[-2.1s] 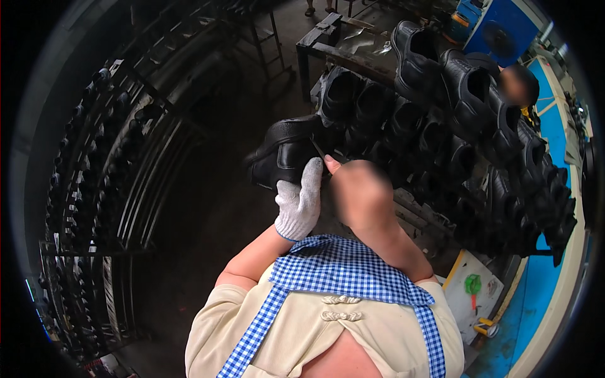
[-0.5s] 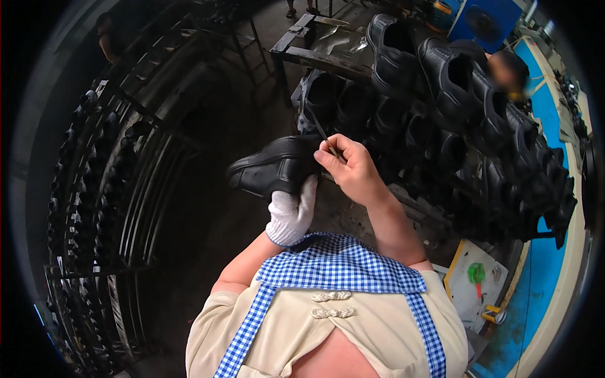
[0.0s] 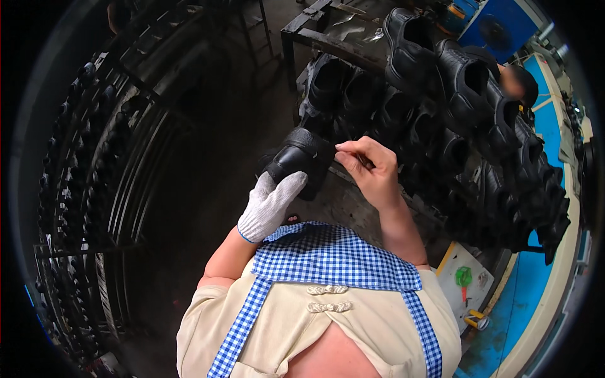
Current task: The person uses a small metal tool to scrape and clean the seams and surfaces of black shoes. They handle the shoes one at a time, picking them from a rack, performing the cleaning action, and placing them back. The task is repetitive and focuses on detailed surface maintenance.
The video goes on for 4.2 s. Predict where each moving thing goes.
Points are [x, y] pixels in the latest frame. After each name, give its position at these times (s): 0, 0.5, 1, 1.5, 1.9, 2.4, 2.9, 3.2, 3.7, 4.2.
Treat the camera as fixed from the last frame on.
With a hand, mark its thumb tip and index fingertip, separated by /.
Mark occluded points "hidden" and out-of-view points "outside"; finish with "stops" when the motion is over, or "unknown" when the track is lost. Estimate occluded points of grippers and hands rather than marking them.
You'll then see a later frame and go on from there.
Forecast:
black leather shoe: [298, 161] [274, 138] [268, 137] [268, 137] [280, 145] [287, 150] [300, 160] [300, 168] stops
small metal scraping knife: [359, 159] [305, 138] [304, 137] [301, 135] [316, 121] [326, 171] [331, 180] [332, 192] [336, 205] [327, 185]
left hand: [301, 175]/[299, 159] [296, 155]/[292, 137] [300, 149]/[298, 138] [300, 149]/[301, 140] [311, 164]/[305, 142] [315, 173]/[316, 161] [310, 177]/[306, 167] [314, 183]/[308, 173] [315, 186]/[307, 181] [317, 181]/[307, 179]
right hand: [338, 156]/[340, 144] [324, 169]/[314, 147] [321, 171]/[312, 145] [316, 169]/[309, 141] [324, 142]/[322, 116] [336, 155]/[330, 143] [337, 170]/[331, 158] [338, 165]/[339, 160] [353, 173]/[340, 162] [334, 164]/[341, 159]

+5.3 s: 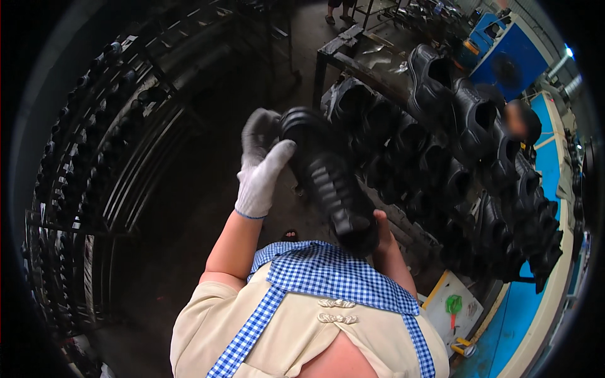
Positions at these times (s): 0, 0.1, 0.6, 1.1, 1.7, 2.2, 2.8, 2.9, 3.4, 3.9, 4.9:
black leather shoe: [329, 181] [324, 181] [321, 213] [330, 222] [324, 146] [373, 65] [379, 66] stops
black leather shoe: [431, 85] [431, 85] [431, 85] [431, 85] [431, 85] [431, 85] [432, 86] [438, 96] [445, 129] [439, 125] [437, 125]
small metal scraping knife: hidden hidden [371, 215] [376, 219] [349, 220] [358, 117] [421, 150] [431, 156] [478, 190] [443, 175] [486, 170]
left hand: [287, 142]/[270, 113] [294, 142]/[288, 118] [350, 206]/[359, 166] [361, 214]/[371, 182] [317, 79]/[323, 66] [346, 102]/[339, 75] [395, 116]/[408, 131] [402, 108]/[422, 128] [424, 133]/[436, 129] [425, 134]/[426, 118] [426, 141]/[421, 116]
right hand: [378, 206]/[341, 197] [362, 207]/[339, 197] [384, 197]/[374, 186] [387, 213]/[391, 201] [348, 206]/[331, 196] [388, 99]/[355, 90] [437, 101]/[453, 89] [441, 108]/[450, 105] [452, 176]/[459, 172] [441, 209]/[448, 184] [469, 176]/[488, 166]

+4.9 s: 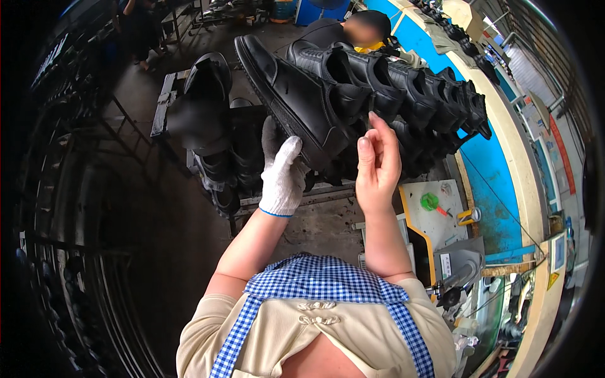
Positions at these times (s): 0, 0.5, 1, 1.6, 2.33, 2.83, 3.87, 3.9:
black leather shoe: [295, 102] [271, 88] [246, 85] stops
black leather shoe: hidden hidden hidden [450, 142] [461, 165] [404, 188] [384, 236] [384, 236]
small metal scraping knife: [370, 121] [308, 108] [385, 190] hidden hidden hidden [410, 241] [411, 240]
left hand: [295, 140]/[275, 116] [255, 120]/[284, 110] [281, 231]/[281, 215] [324, 232]/[321, 223] [374, 221]/[369, 217] [418, 175]/[406, 148] [402, 238]/[408, 216] [401, 238]/[408, 216]
right hand: [358, 139]/[369, 116] [294, 126]/[308, 91] [378, 194]/[368, 200] [451, 149]/[456, 146] [445, 180]/[451, 187] [386, 256]/[391, 254] [420, 239]/[427, 230] [420, 239]/[427, 230]

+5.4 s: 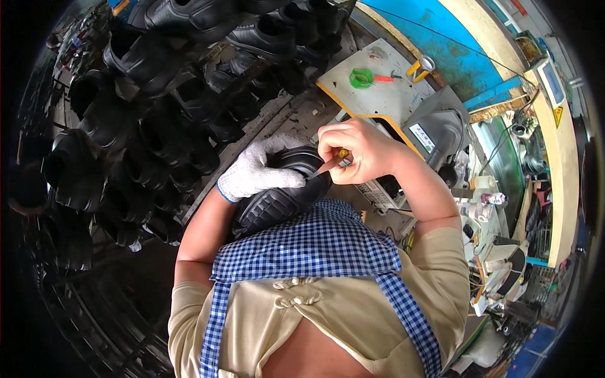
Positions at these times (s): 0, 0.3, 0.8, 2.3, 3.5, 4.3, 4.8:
black leather shoe: [282, 192] [284, 191] [261, 133] [282, 135] [298, 125] [374, 39] [343, 11]
small metal scraping knife: [327, 166] [335, 166] [343, 165] [313, 162] [357, 136] hidden hidden
left hand: [301, 183]/[304, 150] [302, 182]/[303, 150] [204, 92]/[234, 87] [301, 149]/[306, 125] [277, 107]/[290, 100] [317, 143]/[319, 137] [269, 145]/[270, 140]
right hand: [332, 167]/[335, 158] [330, 165]/[336, 155] [330, 179]/[332, 151] [315, 144]/[312, 132] [338, 134]/[346, 131] [370, 66]/[395, 65] [338, 29]/[355, 27]

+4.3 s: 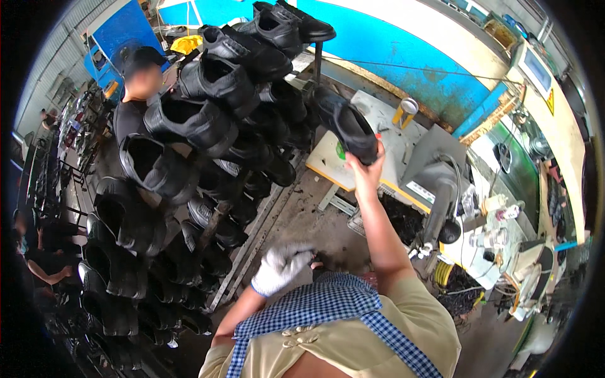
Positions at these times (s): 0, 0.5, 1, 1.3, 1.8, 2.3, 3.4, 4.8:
black leather shoe: [344, 123] [311, 84] [296, 83] stops
black leather shoe: [284, 99] [284, 99] [298, 102] [331, 166] [284, 264] [270, 274] [291, 244] [252, 236]
small metal scraping knife: hidden hidden hidden hidden [319, 264] hidden hidden [280, 247]
left hand: [307, 258]/[309, 248] [268, 258]/[269, 251] [279, 264]/[280, 257] [285, 260]/[276, 236] [282, 279]/[289, 261] [275, 295]/[276, 274] [261, 271]/[279, 249] [276, 254]/[265, 241]
right hand: [348, 153]/[374, 138] [312, 106]/[329, 96] [303, 120]/[323, 99] [334, 203]/[362, 162] [305, 269]/[296, 256] [287, 278]/[289, 277] [311, 265]/[316, 241] [305, 274]/[285, 259]

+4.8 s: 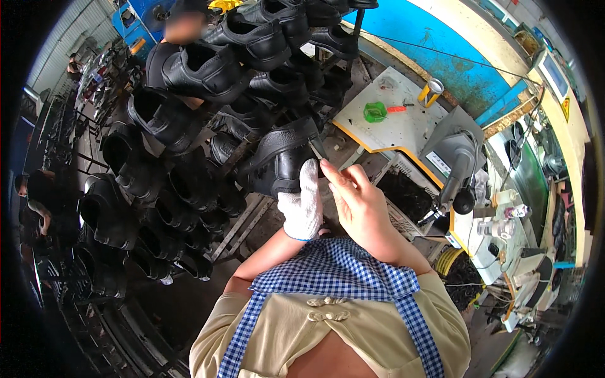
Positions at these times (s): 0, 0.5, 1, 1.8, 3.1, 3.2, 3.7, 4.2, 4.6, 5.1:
black leather shoe: [282, 156] [281, 158] [297, 165] [321, 174] [302, 210] [303, 209] [313, 193] [327, 172] [330, 169] [336, 151]
small metal scraping knife: [317, 153] [315, 152] [328, 138] [385, 136] [356, 165] [356, 166] [393, 140] [394, 118] [396, 121] [399, 104]
flat metal file: hidden hidden hidden hidden hidden hidden hidden hidden [379, 119] [370, 108]
left hand: [309, 166]/[300, 152] [306, 164]/[299, 152] [317, 175]/[311, 154] [325, 181]/[333, 175] [319, 191]/[311, 160] [318, 190]/[312, 162] [321, 158]/[319, 156] [335, 140]/[329, 146] [338, 138]/[332, 141] [340, 116]/[332, 117]
right hand: [335, 191]/[323, 161] [333, 191]/[321, 158] [335, 160]/[336, 135] [365, 146]/[361, 149] [334, 169]/[331, 159] [334, 168]/[331, 160] [379, 135]/[380, 136] [387, 115]/[386, 116] [387, 122]/[384, 121] [393, 111]/[385, 108]

